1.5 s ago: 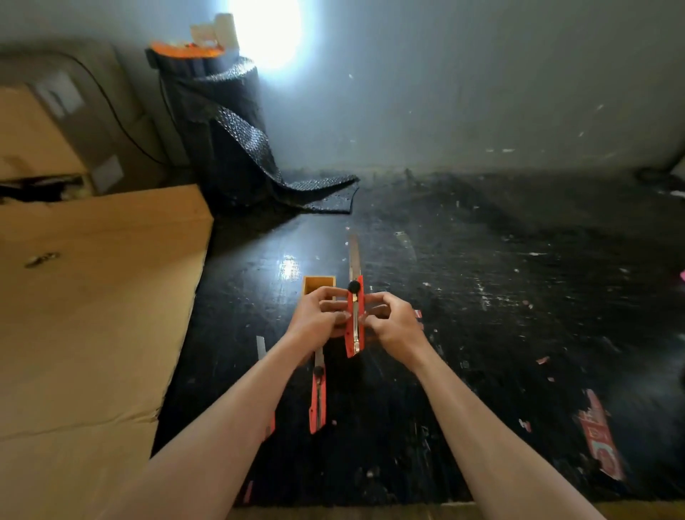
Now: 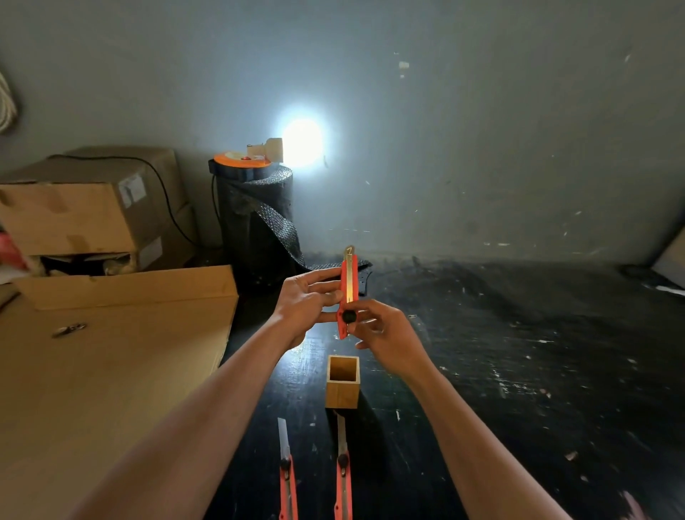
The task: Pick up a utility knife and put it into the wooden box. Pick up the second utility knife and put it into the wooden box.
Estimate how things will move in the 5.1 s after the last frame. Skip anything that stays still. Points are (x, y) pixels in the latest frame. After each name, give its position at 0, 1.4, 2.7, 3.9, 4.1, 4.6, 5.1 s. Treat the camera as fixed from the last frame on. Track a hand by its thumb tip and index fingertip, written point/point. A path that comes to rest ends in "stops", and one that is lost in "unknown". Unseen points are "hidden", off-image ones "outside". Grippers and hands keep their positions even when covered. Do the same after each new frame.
red utility knife: (349, 294) (349, 286) (349, 350) (352, 361) stops
red utility knife: (344, 479) (344, 479) (344, 479) (344, 479) (345, 480) (346, 413) (357, 338)
left hand: (341, 293)/(342, 272) (341, 288)/(342, 270) (345, 379)/(330, 353) (334, 476)/(337, 463) (342, 482)/(342, 466) (342, 424)/(343, 407) (347, 353)/(353, 330)
right hand: (346, 321)/(344, 304) (349, 314)/(350, 302) (352, 352)/(350, 349) (356, 478)/(355, 462) (350, 485)/(349, 470) (351, 428)/(354, 410) (357, 327)/(357, 312)

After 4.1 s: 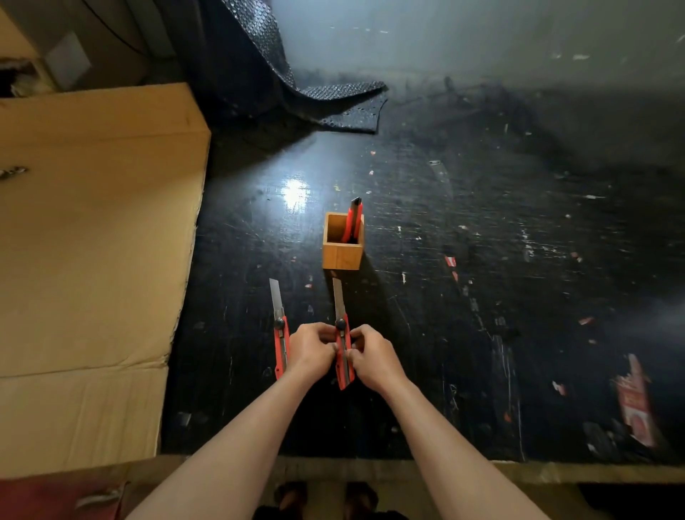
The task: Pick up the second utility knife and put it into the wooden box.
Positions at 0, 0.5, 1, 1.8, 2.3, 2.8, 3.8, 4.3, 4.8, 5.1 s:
red utility knife: (342, 341) (343, 290) (359, 201) (369, 128) (357, 108) (358, 94) (368, 76) (360, 136) (348, 194) (336, 207)
left hand: (339, 345)/(339, 329) (337, 303)/(339, 283) (343, 223)/(353, 189) (354, 150)/(368, 111) (349, 119)/(349, 74) (345, 107)/(347, 56) (349, 93)/(356, 35) (347, 150)/(352, 108) (337, 231)/(325, 200) (337, 241)/(327, 217)
right hand: (347, 349)/(346, 334) (348, 307)/(352, 287) (359, 184)/(361, 158) (363, 183)/(362, 161) (357, 163)/(353, 133) (344, 147)/(362, 121) (353, 128)/(373, 111) (354, 126)/(371, 81) (349, 179)/(353, 178) (339, 197)/(339, 195)

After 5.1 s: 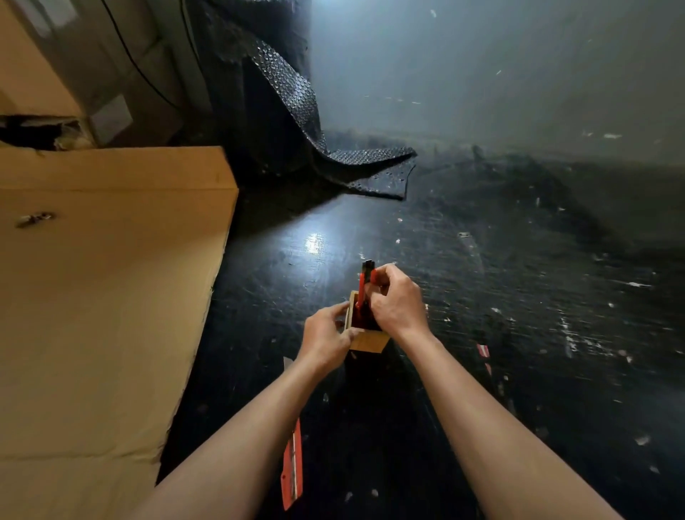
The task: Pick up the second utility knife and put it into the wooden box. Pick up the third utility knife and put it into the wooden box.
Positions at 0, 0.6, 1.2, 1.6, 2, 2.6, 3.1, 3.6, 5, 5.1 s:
red utility knife: (364, 292) (360, 307) (379, 322) stops
red utility knife: (293, 445) (293, 445) (288, 450) (286, 446) (295, 440) (330, 355) (409, 285) (420, 269) (477, 207) (475, 204)
left hand: (363, 330)/(353, 299) (355, 329)/(351, 303) (295, 404)/(292, 376) (277, 461)/(283, 436) (287, 457)/(296, 432) (323, 378)/(335, 333) (371, 304)/(406, 255) (394, 272)/(418, 216) (423, 216)/(442, 154) (426, 211)/(439, 149)
right hand: (369, 283)/(369, 280) (369, 284)/(371, 276) (323, 371)/(326, 356) (280, 461)/(284, 451) (292, 466)/(296, 444) (334, 376)/(343, 340) (417, 240)/(412, 213) (419, 247)/(412, 219) (440, 253)/(461, 209) (444, 254)/(450, 223)

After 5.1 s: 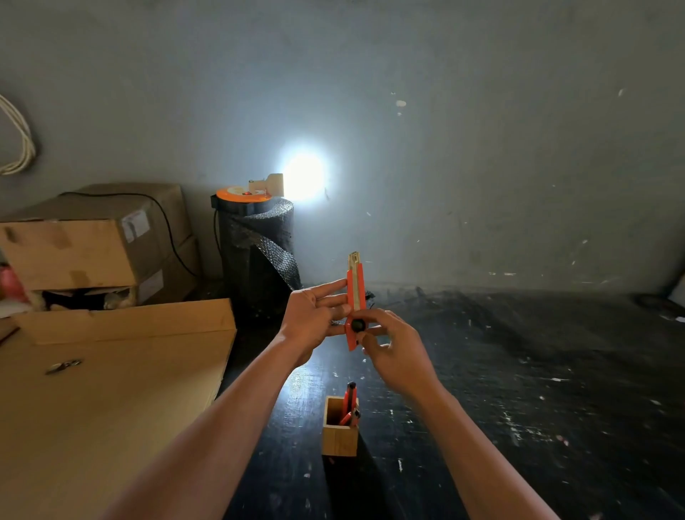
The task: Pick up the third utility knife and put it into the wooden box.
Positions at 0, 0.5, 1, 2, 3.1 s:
red utility knife: (355, 301) (352, 302) (348, 311) (340, 389) (338, 397)
left hand: (347, 311)/(350, 285) (343, 313)/(346, 286) (340, 324)/(343, 297) (337, 424)/(327, 400) (334, 420)/(328, 401)
right hand: (357, 330)/(353, 313) (355, 331)/(349, 313) (345, 335)/(352, 323) (343, 374)/(341, 376) (348, 378)/(345, 368)

